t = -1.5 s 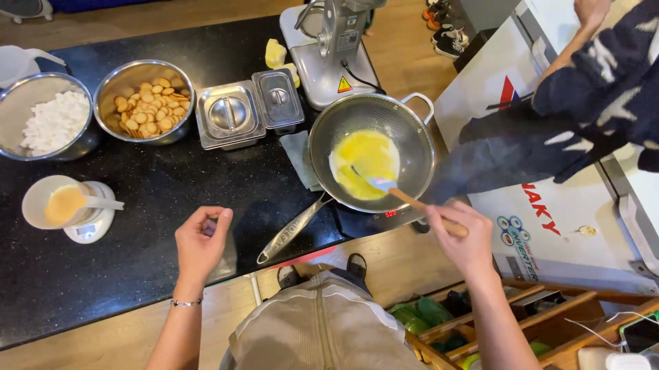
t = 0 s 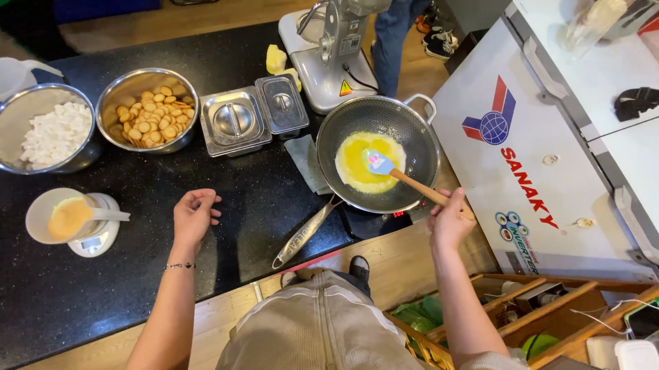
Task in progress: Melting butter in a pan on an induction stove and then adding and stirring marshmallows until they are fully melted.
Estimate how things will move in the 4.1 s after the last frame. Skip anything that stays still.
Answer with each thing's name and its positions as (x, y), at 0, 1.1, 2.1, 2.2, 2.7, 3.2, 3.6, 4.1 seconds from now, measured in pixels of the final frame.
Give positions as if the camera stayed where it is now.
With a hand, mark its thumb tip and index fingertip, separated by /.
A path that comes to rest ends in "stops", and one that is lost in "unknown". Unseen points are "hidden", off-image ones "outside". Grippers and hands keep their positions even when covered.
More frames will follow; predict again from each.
blue silicone spatula with wooden handle: (416, 186) (422, 179) (414, 190) (399, 182) (419, 180) (416, 179) (404, 173) (418, 170)
stainless steel mixing bowl: (46, 128) (46, 128) (29, 133) (52, 134) (68, 129) (57, 126) (154, 116) (318, 128)
left hand: (212, 195)/(213, 195) (203, 193)/(204, 193) (71, 153)/(64, 148) (68, 155)/(66, 150) (50, 167)/(52, 154) (38, 176)/(47, 165) (149, 179)/(136, 195) (268, 173)/(268, 180)
right hand: (461, 190)/(440, 191) (476, 181)/(453, 187) (428, 206)/(431, 208) (416, 198)/(419, 202) (439, 192)/(443, 205) (434, 188)/(439, 200) (420, 181)/(429, 191) (432, 178)/(437, 181)

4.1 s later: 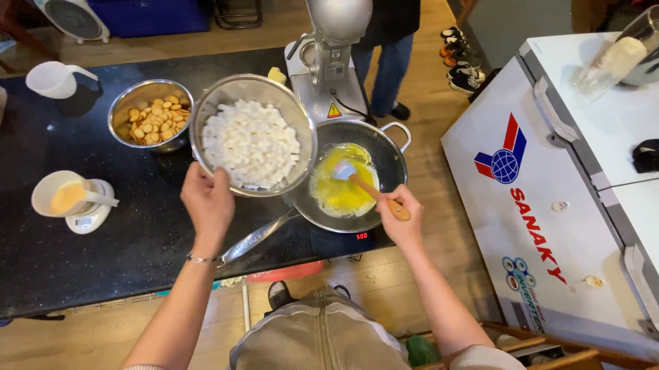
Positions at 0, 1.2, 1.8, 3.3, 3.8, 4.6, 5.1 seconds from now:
blue silicone spatula with wooden handle: (370, 189) (406, 208) (413, 206) (384, 197) (411, 172) (394, 182) (390, 183)
stainless steel mixing bowl: (253, 135) (331, 137) (334, 121) (42, 119) (68, 128) stops
left hand: (216, 173)/(215, 178) (301, 156)/(297, 166) (292, 141)/(289, 153) (79, 137)/(55, 141) (224, 195)/(224, 196) (284, 228)/(275, 238) (284, 231)/(277, 236)
right hand: (383, 199)/(387, 202) (416, 217)/(416, 217) (424, 216)/(424, 216) (395, 209)/(395, 209) (458, 159)/(434, 165) (440, 157)/(417, 188) (416, 164)/(405, 199)

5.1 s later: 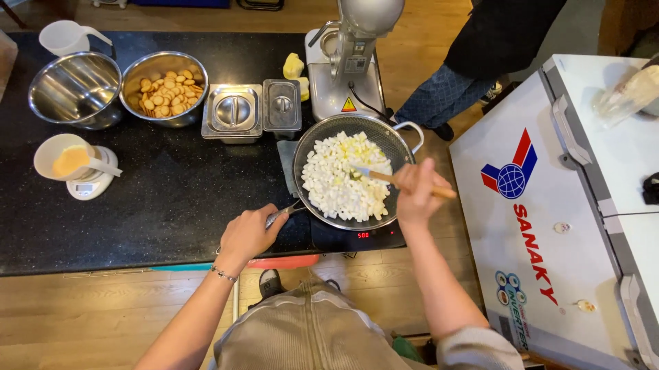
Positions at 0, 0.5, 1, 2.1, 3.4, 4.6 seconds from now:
blue silicone spatula with wooden handle: (397, 182) (395, 184) (379, 175) (368, 206) (394, 178) (411, 166)
right hand: (426, 165)/(410, 199) (420, 170)/(407, 202) (396, 163)/(384, 193) (383, 187)/(382, 219) (424, 155)/(407, 186) (444, 144)/(426, 173)

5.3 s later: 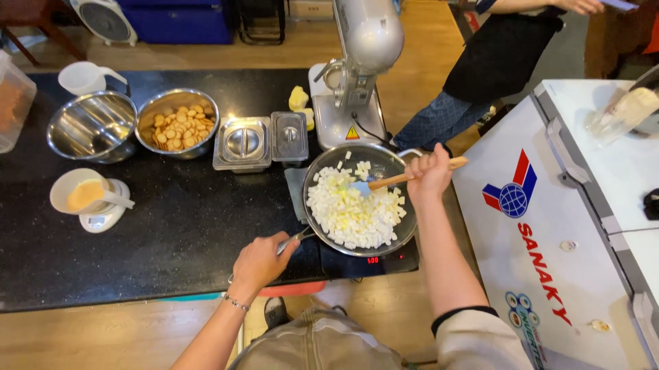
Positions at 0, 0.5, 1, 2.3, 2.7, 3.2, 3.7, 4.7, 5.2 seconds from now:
blue silicone spatula with wooden handle: (406, 177) (398, 208) (387, 202) (402, 176) (396, 207) (408, 205) (385, 216) (382, 218) (423, 207)
left hand: (295, 245)/(289, 250) (297, 247)/(290, 249) (296, 254)/(290, 255) (295, 253)/(289, 256) (296, 254)/(289, 257) (296, 257)/(292, 256) stops
right hand: (440, 145)/(435, 172) (414, 192)/(403, 223) (404, 191)/(390, 214) (432, 137)/(429, 167) (413, 201)/(406, 204) (449, 193)/(429, 212) (394, 205)/(393, 229) (389, 205)/(388, 227) (463, 198)/(451, 211)

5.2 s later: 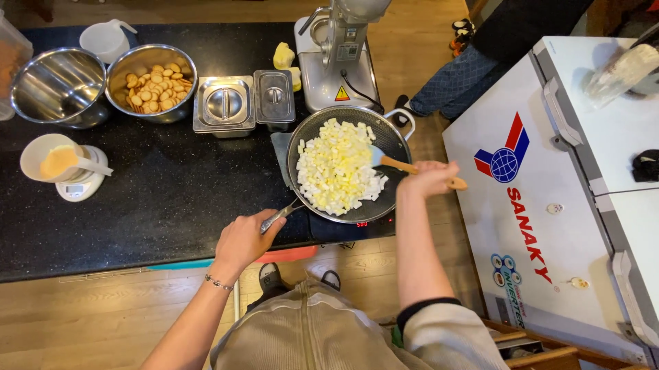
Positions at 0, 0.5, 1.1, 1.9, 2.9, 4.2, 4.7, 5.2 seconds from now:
blue silicone spatula with wooden handle: (414, 170) (351, 219) (394, 143) (384, 186) (345, 164) (402, 174) (360, 188) (378, 182)
left hand: (281, 223)/(278, 218) (326, 286)/(333, 287) (264, 264)/(270, 260) (249, 234)/(246, 225) (265, 225)/(252, 236) (264, 220)/(254, 226) stops
right hand: (455, 159)/(442, 173) (344, 227)/(361, 239) (433, 127)/(424, 142) (403, 176)/(386, 202) (378, 156)/(355, 176) (448, 163)/(429, 181) (361, 186)/(363, 210) (386, 164)/(390, 192)

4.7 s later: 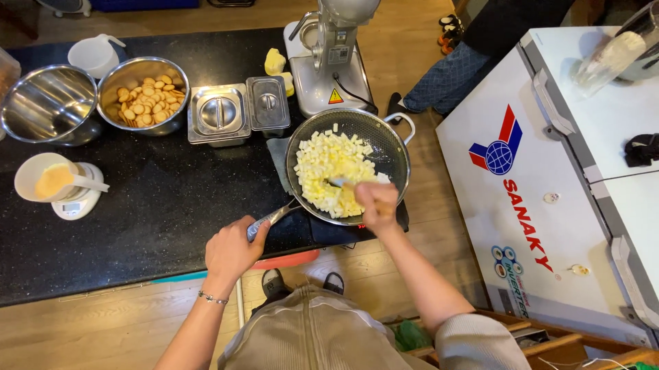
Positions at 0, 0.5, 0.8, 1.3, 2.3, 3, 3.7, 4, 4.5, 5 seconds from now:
blue silicone spatula with wooden handle: (360, 190) (378, 183) (420, 167) (381, 192) (393, 153) (403, 177) (391, 186) (374, 206) (359, 181) (356, 153)
right hand: (362, 188)/(365, 212) (385, 165)/(390, 192) (438, 145)/(433, 177) (407, 176)/(390, 204) (429, 128)/(418, 145) (413, 168)/(409, 191) (426, 167)/(412, 194) (383, 192)/(379, 220) (366, 173)/(359, 194) (366, 137)/(370, 163)

